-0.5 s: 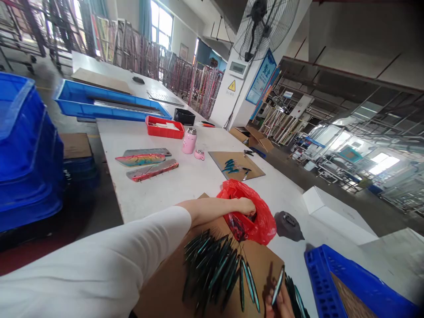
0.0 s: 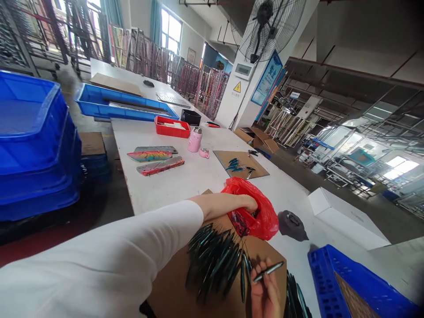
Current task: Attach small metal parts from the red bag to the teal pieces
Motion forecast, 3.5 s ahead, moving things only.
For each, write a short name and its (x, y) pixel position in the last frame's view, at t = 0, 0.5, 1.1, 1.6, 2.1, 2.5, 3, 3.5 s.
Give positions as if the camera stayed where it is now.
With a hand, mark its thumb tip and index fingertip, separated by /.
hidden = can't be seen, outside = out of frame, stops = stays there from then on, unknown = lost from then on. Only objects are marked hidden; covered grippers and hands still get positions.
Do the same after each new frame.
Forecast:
teal fishing lure: (268, 271) (262, 274) (256, 265) (250, 260) stops
right hand: (267, 275)/(268, 258) (260, 269)/(262, 261) (253, 265)/(253, 257) (246, 261)/(249, 254) stops

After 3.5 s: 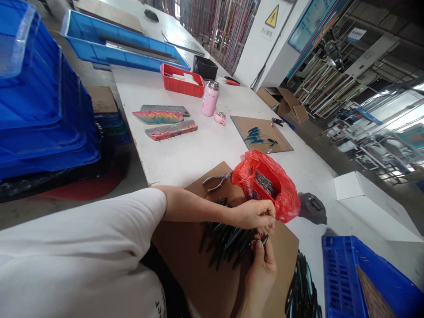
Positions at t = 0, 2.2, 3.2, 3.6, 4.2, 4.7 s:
teal fishing lure: hidden (283, 262) (290, 266) (297, 271) (278, 257) (273, 254)
left hand: (274, 223)/(272, 220) (272, 183)/(271, 185) (262, 244)/(265, 248) (267, 254)/(272, 249) (286, 243)/(283, 238) (285, 249)/(282, 242)
right hand: (260, 242)/(263, 234) (289, 264)/(292, 256) (282, 257)/(282, 254) (288, 263)/(285, 263) (272, 250)/(270, 243) (265, 249)/(267, 241)

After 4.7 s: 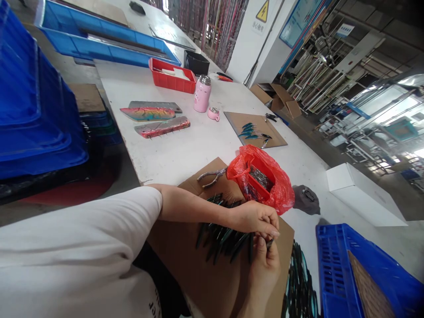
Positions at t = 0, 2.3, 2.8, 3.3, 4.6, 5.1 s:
teal fishing lure: hidden hidden (279, 254) (271, 250) (269, 240) (268, 239)

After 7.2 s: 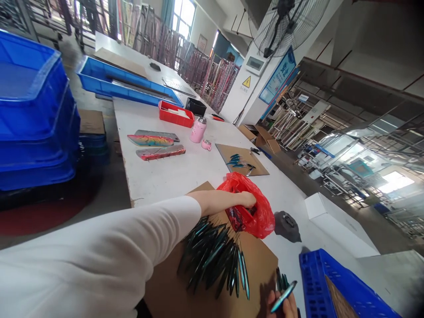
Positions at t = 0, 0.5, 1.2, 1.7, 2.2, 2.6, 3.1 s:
teal fishing lure: hidden (264, 282) (255, 268) (250, 259) stops

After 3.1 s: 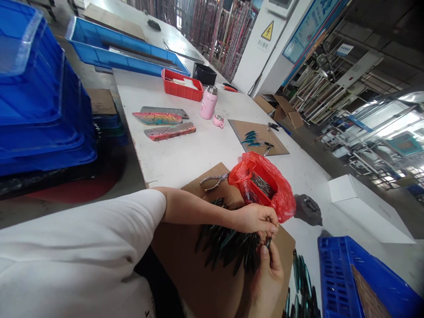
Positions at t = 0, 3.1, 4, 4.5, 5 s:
teal fishing lure: hidden (283, 272) (274, 250) stops
left hand: (279, 232)/(275, 228) (269, 183)/(268, 184) (286, 235)/(279, 230) (287, 243)/(281, 237) (288, 242)/(280, 237)
right hand: (265, 247)/(267, 238) (290, 269)/(294, 261) (273, 254)/(275, 243) stops

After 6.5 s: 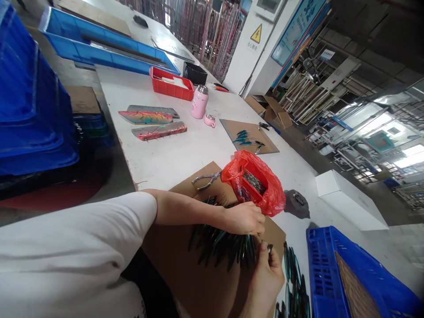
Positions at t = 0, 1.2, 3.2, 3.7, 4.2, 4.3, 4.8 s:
teal fishing lure: (269, 250) (264, 245) (237, 259) stops
teal fishing lure: hidden hidden hidden (273, 253) (266, 245) stops
left hand: (261, 237)/(258, 234) (271, 238)/(270, 234) unknown

